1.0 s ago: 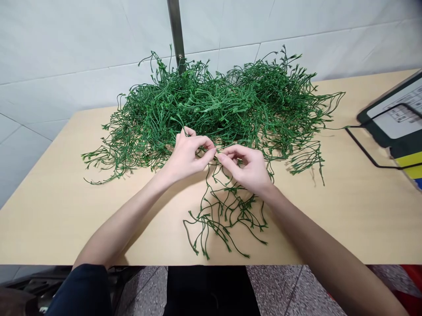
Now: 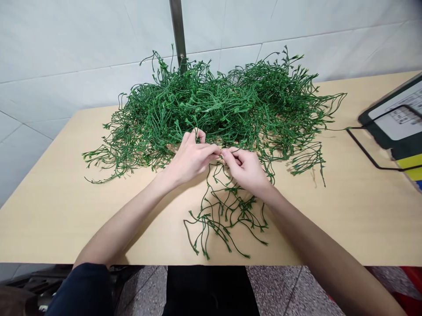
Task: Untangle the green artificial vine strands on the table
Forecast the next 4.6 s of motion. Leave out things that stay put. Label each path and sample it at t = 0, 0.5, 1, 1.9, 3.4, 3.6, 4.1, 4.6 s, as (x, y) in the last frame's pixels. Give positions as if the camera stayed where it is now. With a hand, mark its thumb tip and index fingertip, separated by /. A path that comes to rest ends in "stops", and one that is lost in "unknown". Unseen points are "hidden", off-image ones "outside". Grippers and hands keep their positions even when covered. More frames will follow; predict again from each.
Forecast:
green artificial vine sprig: (216, 151) (216, 151) (214, 148) (220, 156) stops
right hand: (220, 150)/(224, 165) (219, 144)/(238, 164) (225, 149)/(223, 166) (226, 161)/(226, 162) (225, 165)/(227, 170) (226, 165)/(227, 170) (229, 155)/(224, 156) (217, 161)/(223, 158)

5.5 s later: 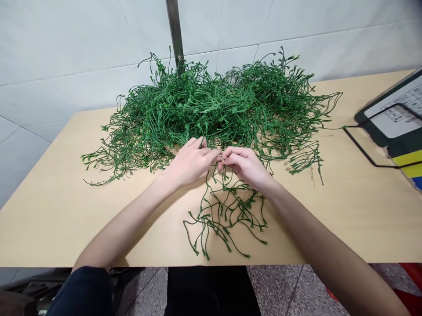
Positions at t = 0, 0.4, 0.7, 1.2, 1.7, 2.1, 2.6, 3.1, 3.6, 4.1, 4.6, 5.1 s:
green artificial vine sprig: (219, 161) (219, 161) (218, 160) (199, 133) (177, 86) (186, 123) (206, 156) (203, 157) (207, 162) (217, 158) (217, 160) (214, 154)
left hand: (210, 156)/(216, 154) (211, 157)/(216, 156) (212, 156)/(215, 158) (206, 131)/(210, 134) (155, 91)/(176, 100) (169, 95)/(190, 106) (217, 136)/(206, 134) (214, 137)/(201, 131) (215, 140)/(204, 133) (213, 147)/(217, 133) (218, 155)/(219, 131) (219, 157)/(226, 139)
right hand: (223, 162)/(223, 163) (224, 162)/(222, 162) (223, 162)/(223, 163) (224, 159)/(220, 161) (223, 157)/(222, 132) (230, 148)/(229, 139) (223, 149)/(223, 146) (229, 144)/(237, 136) (224, 154)/(220, 149) (229, 142)/(235, 138) (221, 152)/(221, 153) (222, 154)/(221, 156)

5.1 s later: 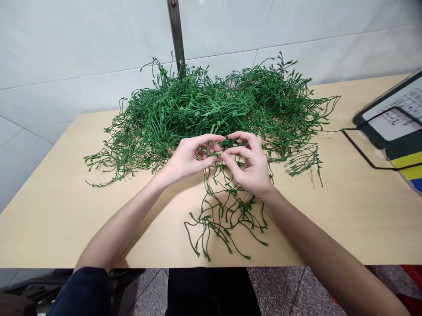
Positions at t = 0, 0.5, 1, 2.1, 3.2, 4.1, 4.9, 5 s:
green artificial vine sprig: (215, 156) (218, 161) (218, 160) (218, 166) (221, 168) (218, 165) stops
left hand: (220, 159)/(227, 141) (224, 157)/(225, 141) (222, 162)/(217, 133) (219, 157)/(217, 161) (225, 161)/(219, 167) (219, 152)/(217, 159) stops
right hand: (223, 156)/(222, 158) (228, 155)/(229, 161) (224, 154)/(217, 156) (221, 159)/(216, 161) (223, 165)/(223, 169) (219, 159)/(220, 162) (222, 160)/(226, 159) (223, 159)/(227, 159)

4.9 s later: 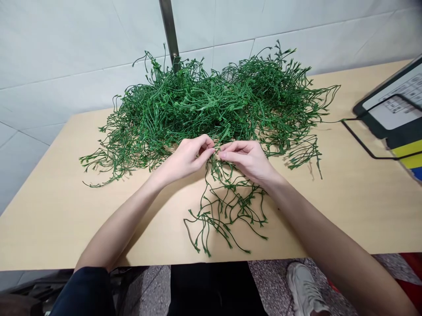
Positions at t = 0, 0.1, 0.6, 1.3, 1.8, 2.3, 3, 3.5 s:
left hand: (214, 150)/(211, 154) (214, 150)/(211, 155) (216, 152)/(214, 155) (215, 153)/(214, 157) (218, 158)/(215, 162) (213, 149)/(211, 153) (217, 152)/(215, 154) (216, 154)/(216, 158)
right hand: (218, 156)/(223, 155) (219, 155)/(224, 155) (218, 157)/(222, 149) (221, 155)/(223, 156) (224, 159)/(220, 163) (227, 153)/(218, 155) (213, 158)/(213, 159) (212, 162)/(213, 161)

